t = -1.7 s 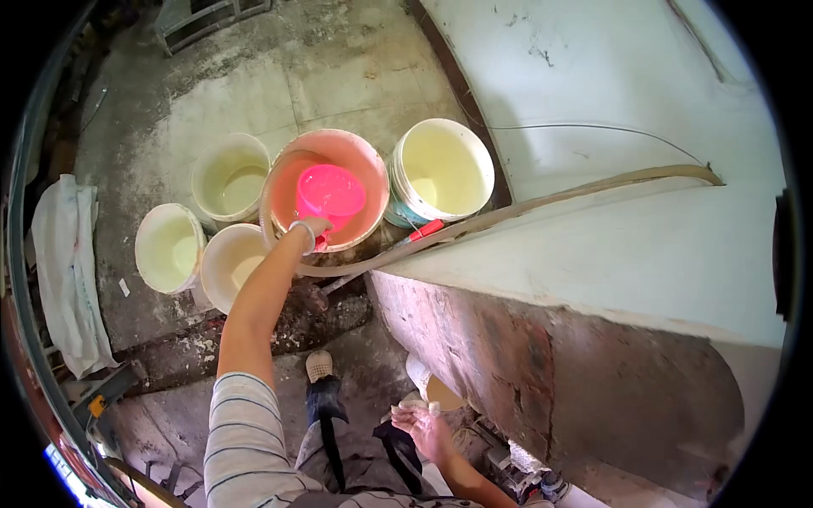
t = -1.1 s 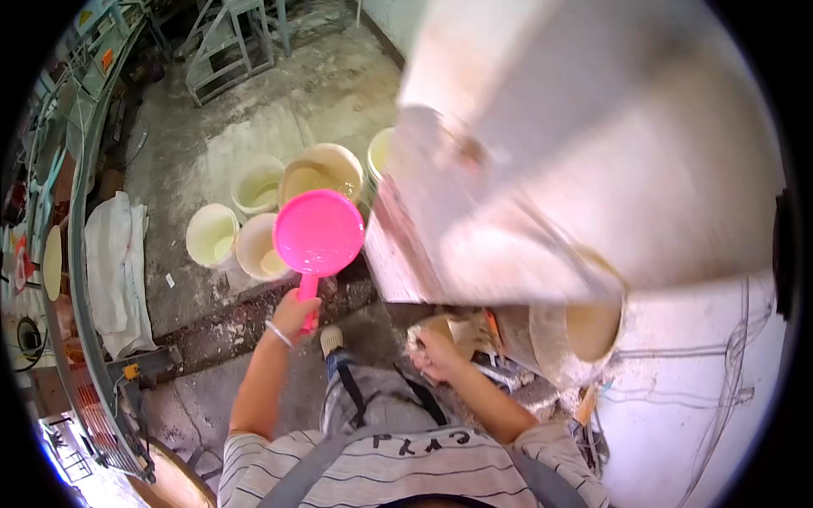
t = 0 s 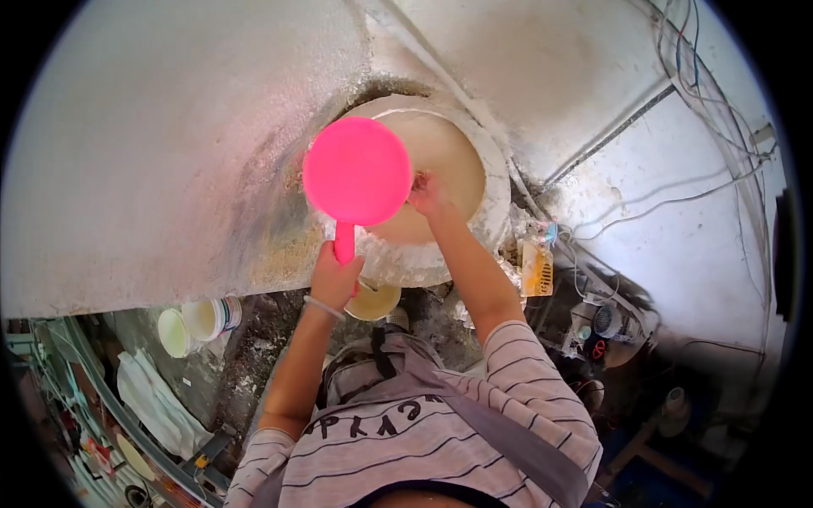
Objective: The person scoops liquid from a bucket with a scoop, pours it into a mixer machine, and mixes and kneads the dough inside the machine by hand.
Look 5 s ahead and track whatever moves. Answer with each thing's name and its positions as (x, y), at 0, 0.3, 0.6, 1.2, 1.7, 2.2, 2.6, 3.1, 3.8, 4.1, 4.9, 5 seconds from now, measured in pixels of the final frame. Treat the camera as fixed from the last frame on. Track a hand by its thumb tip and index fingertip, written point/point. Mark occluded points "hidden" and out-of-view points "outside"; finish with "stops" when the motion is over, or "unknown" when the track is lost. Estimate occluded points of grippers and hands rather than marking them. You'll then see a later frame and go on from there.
pink plastic scoop with handle: (356, 180) (373, 163) (373, 162) (372, 183) (370, 184) (346, 188) (325, 192) (325, 198) (315, 212) (323, 205) (348, 190) (341, 193)
left hand: (360, 258)/(349, 251) (377, 234)/(365, 230) (379, 235)/(367, 231) (383, 250)/(373, 249) (379, 250)/(371, 250) (358, 263)/(349, 259) (344, 271)/(336, 268) (345, 280)/(338, 275) (340, 292)/(333, 286) (347, 286)/(336, 275) (362, 263)/(353, 259) (357, 266)/(349, 264)
right hand: (421, 169)/(417, 170) (417, 167)/(412, 170) (421, 171)/(426, 175) (356, 175)/(362, 178) (360, 174)/(362, 182) (434, 182)/(443, 186) (417, 209)/(418, 203) (435, 200)/(428, 189) (419, 183)/(422, 189) (435, 159)/(437, 158) (410, 153)/(416, 162) (415, 126)/(420, 134)

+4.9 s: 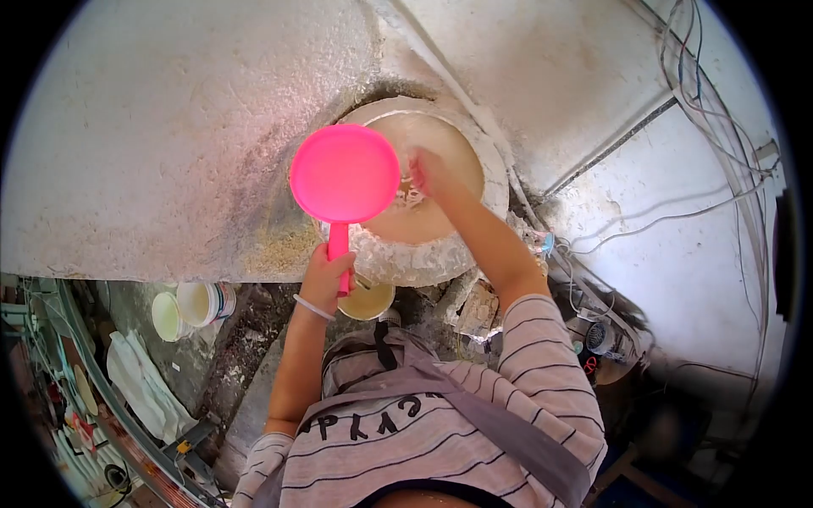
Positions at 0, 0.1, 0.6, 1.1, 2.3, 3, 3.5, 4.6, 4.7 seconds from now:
pink plastic scoop with handle: (344, 182) (337, 185) (285, 246) (247, 290) (215, 336) (220, 322) (249, 291) (283, 274) (280, 280)
left hand: (352, 254)/(344, 251) (347, 256)/(340, 254) (299, 320)/(298, 314) (274, 354)/(273, 348) (237, 397)/(235, 391) (240, 388)/(237, 380) (267, 369)/(266, 357) (308, 357)/(304, 346) (306, 362)/(302, 350)
right hand: (410, 153)/(415, 162) (416, 126)/(420, 134) (419, 117)/(419, 140) (353, 222)/(369, 202) (195, 321)/(207, 318) (210, 323)/(219, 313) (429, 190)/(439, 175) (432, 187)/(428, 158) (433, 205)/(432, 181)

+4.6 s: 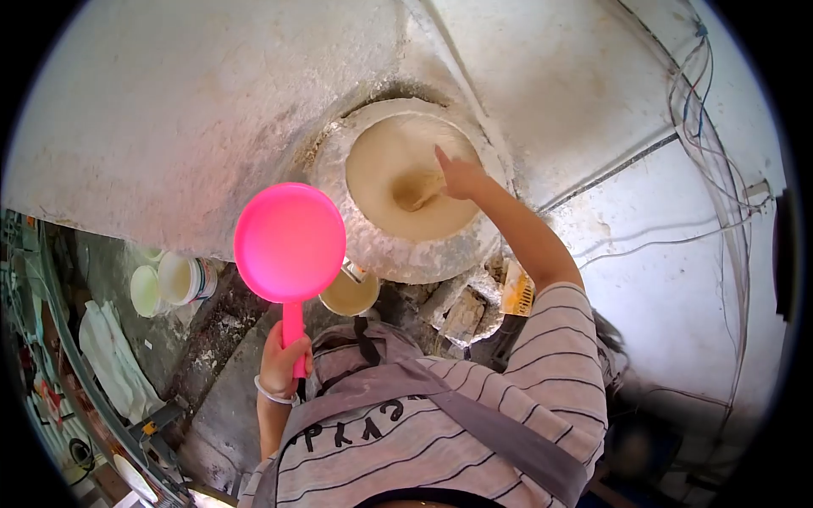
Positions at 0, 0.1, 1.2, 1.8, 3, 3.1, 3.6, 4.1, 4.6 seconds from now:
pink plastic scoop with handle: (290, 251) (285, 257) (291, 259) (289, 251) (286, 255) (290, 253) (298, 258) (293, 258) (312, 235)
left hand: (307, 340)/(302, 328) (304, 344)/(299, 332) (306, 345)/(301, 333) (307, 337)/(301, 328) (303, 338)/(298, 330) (306, 338)/(301, 328) (311, 344)/(306, 334) (308, 343)/(303, 333) (321, 326)/(316, 313)
right hand: (440, 188)/(438, 160) (436, 206)/(437, 183) (430, 190)/(435, 178) (427, 161)/(431, 164) (414, 176)/(415, 178) (422, 183)/(427, 180) (433, 182)/(440, 176) (428, 175)/(419, 179) (439, 216)/(432, 198)

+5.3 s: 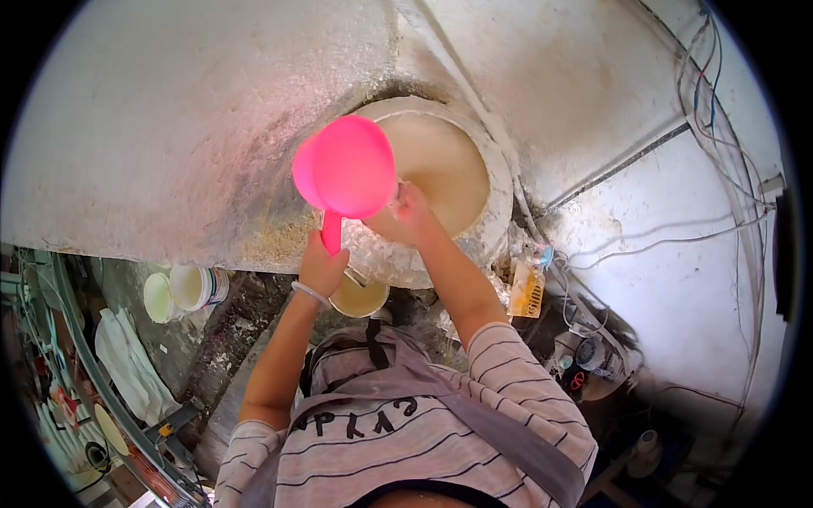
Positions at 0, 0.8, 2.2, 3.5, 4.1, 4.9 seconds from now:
pink plastic scoop with handle: (346, 174) (362, 192) (359, 186) (335, 206) (340, 209) (295, 237)
left hand: (342, 251)/(328, 242) (362, 262)/(353, 256) (357, 258)/(347, 249) (335, 282)/(327, 271) (344, 280)/(335, 271) (304, 320)/(298, 309)
right hand: (399, 180)/(394, 181) (362, 193)/(366, 187) (414, 114)/(404, 121) (429, 153)/(429, 155) (346, 188)/(350, 187) (445, 199)/(456, 193)

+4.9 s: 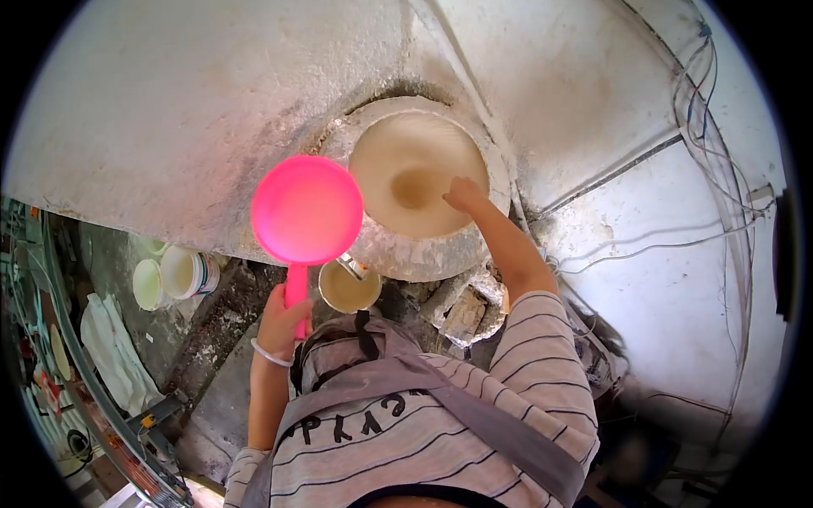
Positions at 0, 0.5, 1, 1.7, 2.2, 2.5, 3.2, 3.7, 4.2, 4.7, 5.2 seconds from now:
pink plastic scoop with handle: (306, 218) (297, 225) (312, 216) (299, 223) (310, 208) (302, 223) (310, 214) (313, 222) (346, 216) (366, 198) (345, 191)
left hand: (310, 302)/(303, 291) (305, 308)/(297, 299) (316, 305)/(308, 294) (309, 309)/(301, 298) (316, 298)/(309, 287) (311, 310)/(303, 299) (315, 304)/(308, 293) (320, 306)/(313, 294) (345, 295)/(338, 282) (360, 271)/(352, 260) (341, 267)/(333, 257)
right hand: (447, 196)/(457, 191) (425, 175)/(427, 180) (447, 151)/(451, 130) (435, 168)/(433, 170) (429, 164)/(432, 137) (429, 211)/(439, 202) (416, 188)/(424, 170) (377, 234)/(386, 220) (339, 210)/(338, 202) (367, 186)/(362, 193) (427, 169)/(423, 164)

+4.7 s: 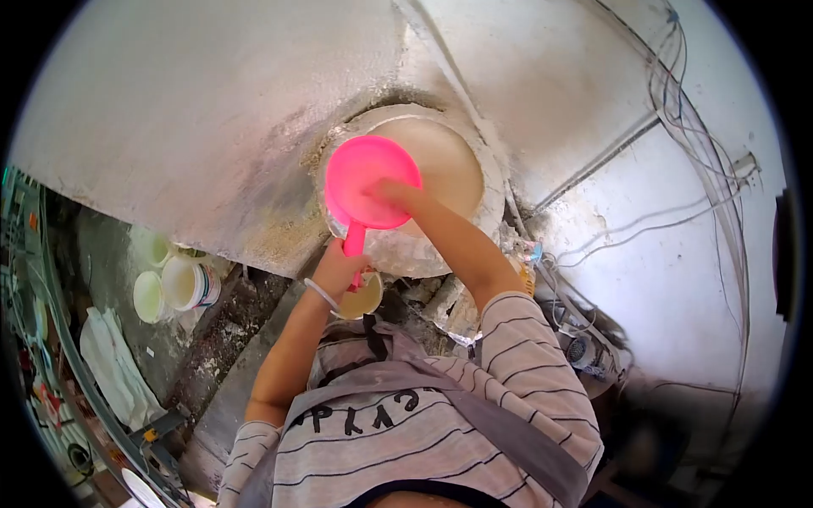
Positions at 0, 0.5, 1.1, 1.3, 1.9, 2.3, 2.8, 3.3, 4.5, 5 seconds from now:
pink plastic scoop with handle: (371, 190) (351, 185) (338, 195) (335, 200) (325, 198) (341, 195) (345, 189) (360, 197) (285, 350) (273, 377)
left hand: (368, 259)/(359, 250) (350, 255)/(341, 247) (343, 267)/(333, 258) (339, 271)/(329, 263) (331, 268)/(322, 261) (345, 265)/(335, 258) (349, 259)/(338, 251) (359, 266)/(350, 261) (287, 413)/(283, 402) (291, 433)/(285, 425)
right hand: (369, 185)/(365, 192) (425, 169)/(421, 165) (335, 192)/(340, 188) (336, 162)/(333, 171) (372, 151)/(371, 155) (334, 176)/(331, 187) (417, 158)/(422, 160) (348, 189)/(343, 199) (433, 423)/(437, 423) (449, 407)/(447, 410)

